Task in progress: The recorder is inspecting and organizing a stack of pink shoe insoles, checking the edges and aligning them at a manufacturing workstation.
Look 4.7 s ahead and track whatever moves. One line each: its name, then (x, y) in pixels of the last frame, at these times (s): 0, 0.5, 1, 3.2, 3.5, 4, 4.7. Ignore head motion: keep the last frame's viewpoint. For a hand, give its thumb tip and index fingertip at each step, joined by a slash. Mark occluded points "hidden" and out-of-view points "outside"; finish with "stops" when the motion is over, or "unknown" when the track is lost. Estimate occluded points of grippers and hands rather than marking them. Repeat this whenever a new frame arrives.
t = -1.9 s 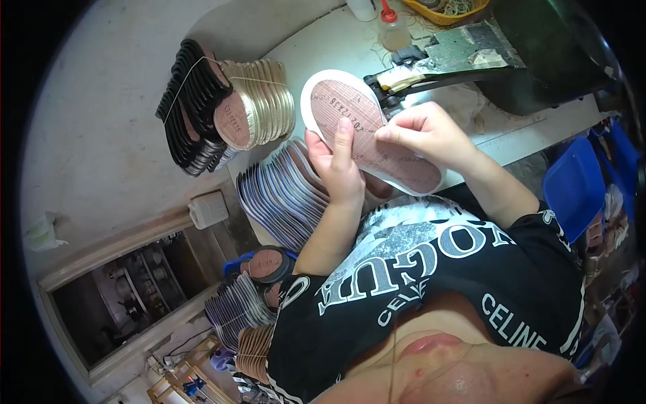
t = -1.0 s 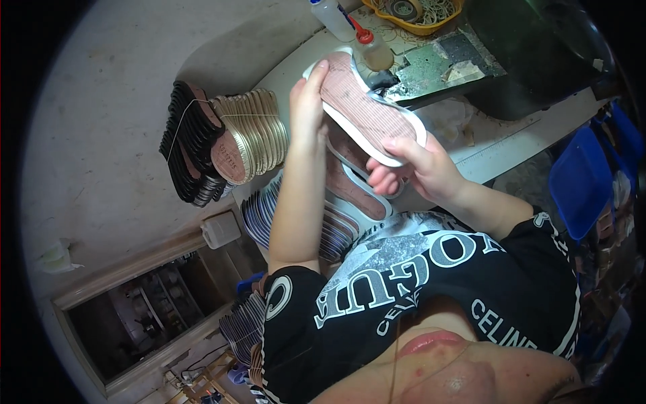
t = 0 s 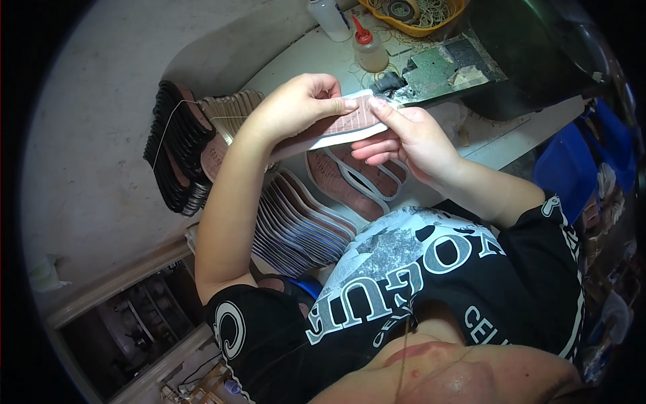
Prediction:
pink insole with silver edging: (328, 123) (328, 163) (389, 177) (337, 132) (333, 131) (331, 141) (384, 153)
left hand: (356, 109)/(336, 113) (354, 112)/(351, 126) (361, 110)/(357, 139) (350, 115)/(335, 119) (345, 110)/(332, 118) (341, 112)/(331, 118) (366, 120)/(356, 157)
right hand: (376, 101)/(357, 125) (374, 101)/(358, 116) (388, 131)/(376, 142) (375, 108)/(356, 121) (371, 103)/(352, 121) (366, 107)/(349, 123) (391, 169)/(379, 172)

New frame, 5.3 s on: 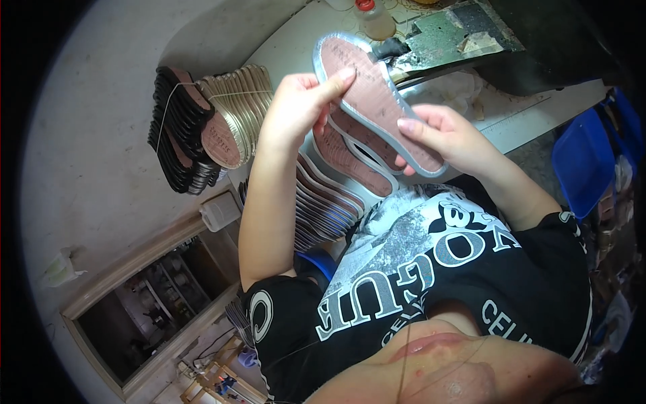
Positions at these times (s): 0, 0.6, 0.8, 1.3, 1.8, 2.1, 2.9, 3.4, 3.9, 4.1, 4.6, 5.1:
pink insole with silver edging: (376, 103) (317, 162) (323, 155) (294, 174) (293, 177) (278, 179) (263, 184) (259, 236) (286, 231) (329, 188) (335, 152) (335, 152)
pink insole with silver edging: hidden hidden hidden hidden hidden hidden hidden hidden hidden hidden (331, 163) (315, 168)
left hand: (352, 74)/(339, 102) (318, 136)/(320, 111) (318, 130)/(316, 109) (262, 129)/(282, 120) (258, 141)/(284, 123) (261, 150)/(250, 125) (359, 194)/(255, 138) (334, 214)/(229, 197) (285, 203)/(253, 174) (259, 194)/(239, 178) (324, 187)/(306, 170) (307, 194)/(282, 188)
right hand: (399, 124)/(389, 140) (362, 151)/(363, 142) (371, 140)/(362, 125) (358, 218)/(332, 170) (354, 204)/(335, 162) (354, 179)/(332, 186) (369, 186)/(354, 195) (376, 209)/(348, 226) (384, 220)/(366, 203) (398, 199)/(387, 182) (346, 187)/(343, 175) (347, 183)/(349, 176)

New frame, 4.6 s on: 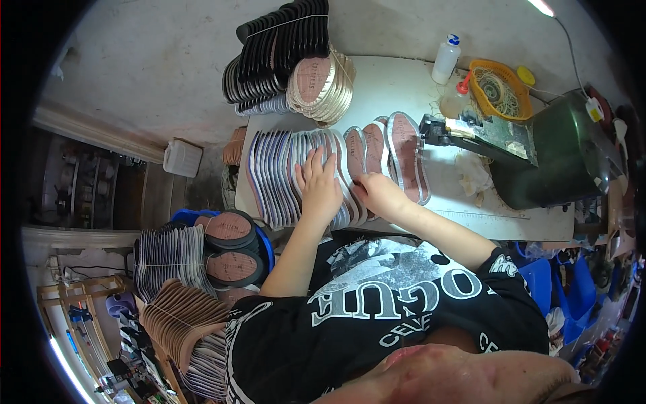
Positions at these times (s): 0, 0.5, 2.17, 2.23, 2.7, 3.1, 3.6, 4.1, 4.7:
pink insole with silver edging: (355, 167) (363, 153) (432, 141) (433, 142) (445, 139) (438, 127) (435, 123) (423, 120) (402, 132)
left hand: (335, 182)/(333, 157) (328, 173)/(313, 152) (422, 95)/(421, 95) (422, 94)/(422, 95) (432, 87)/(428, 91) (440, 112)/(442, 85) (431, 121)/(423, 103) (435, 120)/(418, 112) (432, 120)/(408, 127)
right hand: (354, 192)/(356, 183) (380, 179)/(383, 176) (462, 139)/(449, 159) (463, 149)/(453, 171) (459, 181)/(442, 191) (455, 148)/(436, 155) (453, 142)/(436, 145) (460, 138)/(440, 146) (458, 126)/(442, 132)

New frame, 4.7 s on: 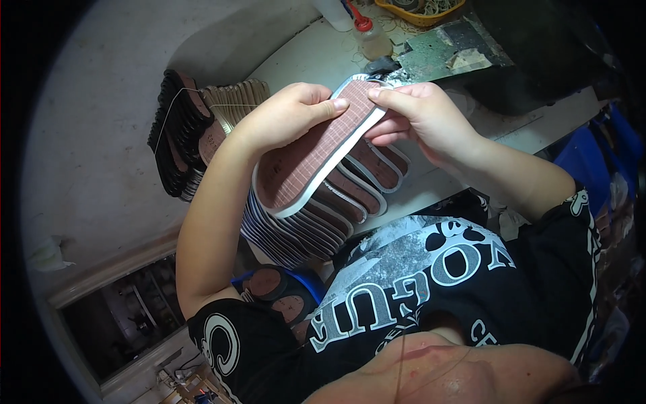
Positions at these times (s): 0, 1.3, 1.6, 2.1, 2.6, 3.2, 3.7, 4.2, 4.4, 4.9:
pink insole with silver edging: (321, 146) (360, 110) (353, 104) (354, 98) (354, 113) (358, 145) (363, 134) (336, 128) (324, 166) (316, 165)
pink insole with silver edging: (355, 187) (355, 187) (355, 187) (355, 187) (355, 187) (355, 187) (355, 187) (355, 187) (355, 187) (349, 157)
left hand: (347, 103)/(332, 125) (346, 79)/(347, 81) (356, 87)/(351, 87) (353, 86)/(349, 61) (350, 102)/(340, 104) (358, 97)/(350, 120) (359, 98)/(348, 130) (323, 78)/(328, 104) (279, 138)/(289, 143) (358, 154)/(324, 135)
right hand: (376, 92)/(365, 109) (377, 134)/(367, 136) (370, 143)/(362, 150) (380, 127)/(363, 142) (394, 104)/(372, 127) (373, 98)/(365, 112) (379, 127)/(370, 133) (383, 137)/(380, 155) (372, 176)/(374, 182) (376, 177)/(385, 169)

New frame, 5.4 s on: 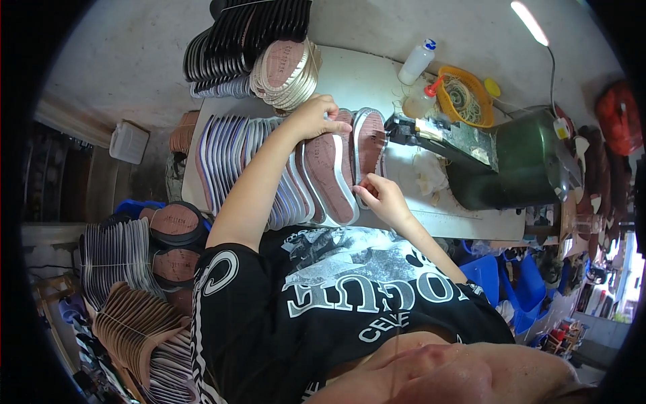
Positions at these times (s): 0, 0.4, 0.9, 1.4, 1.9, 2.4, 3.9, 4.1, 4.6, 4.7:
pink insole with silver edging: (329, 174) (351, 156) (408, 177) (415, 153) (421, 145) (415, 128) (390, 143) (395, 148) (414, 146) (413, 141)
left hand: (347, 132)/(327, 120) (369, 96)/(345, 93) (400, 118)/(412, 121) (401, 110)/(397, 101) (404, 95)/(399, 96) (403, 74)/(381, 80) (410, 125)/(391, 130) (416, 126)/(394, 132) (425, 114)/(397, 117) (426, 109)/(398, 113)
right hand: (356, 192)/(365, 192) (360, 194)/(360, 188) (432, 170)/(386, 145) (417, 148)/(405, 154) (440, 167)/(421, 168) (431, 154)/(410, 154) (430, 130)/(407, 133) (426, 131)/(406, 137) (394, 195)/(382, 200) (396, 188)/(387, 194)

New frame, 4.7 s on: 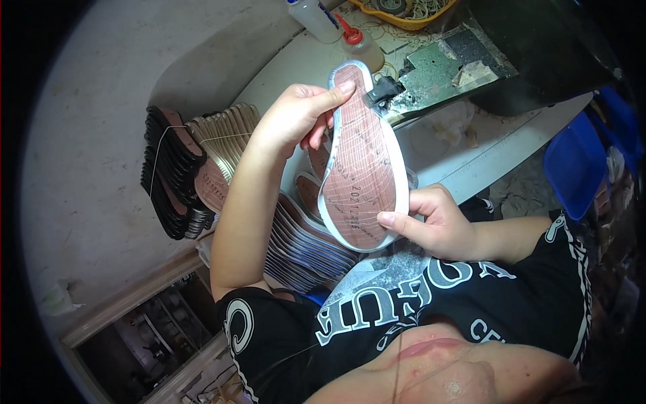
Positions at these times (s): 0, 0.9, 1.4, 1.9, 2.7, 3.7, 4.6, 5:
pink insole with silver edging: (361, 162) (371, 178) (388, 206) (391, 217) (374, 238) (366, 268) (370, 278) (365, 282)
left hand: (351, 86)/(332, 121) (322, 137)/(327, 123) (370, 173)/(365, 153) (371, 200)/(366, 162) (350, 245)/(324, 185) (322, 266)/(307, 230) (317, 263)/(295, 233) (306, 269)/(297, 240)
right hand: (385, 222)/(385, 227) (413, 197)/(402, 181) (399, 186)/(407, 172) (422, 202)/(431, 193) (431, 216)/(436, 213) (399, 243)/(386, 237) (351, 241)/(355, 232) (341, 244)/(330, 234)

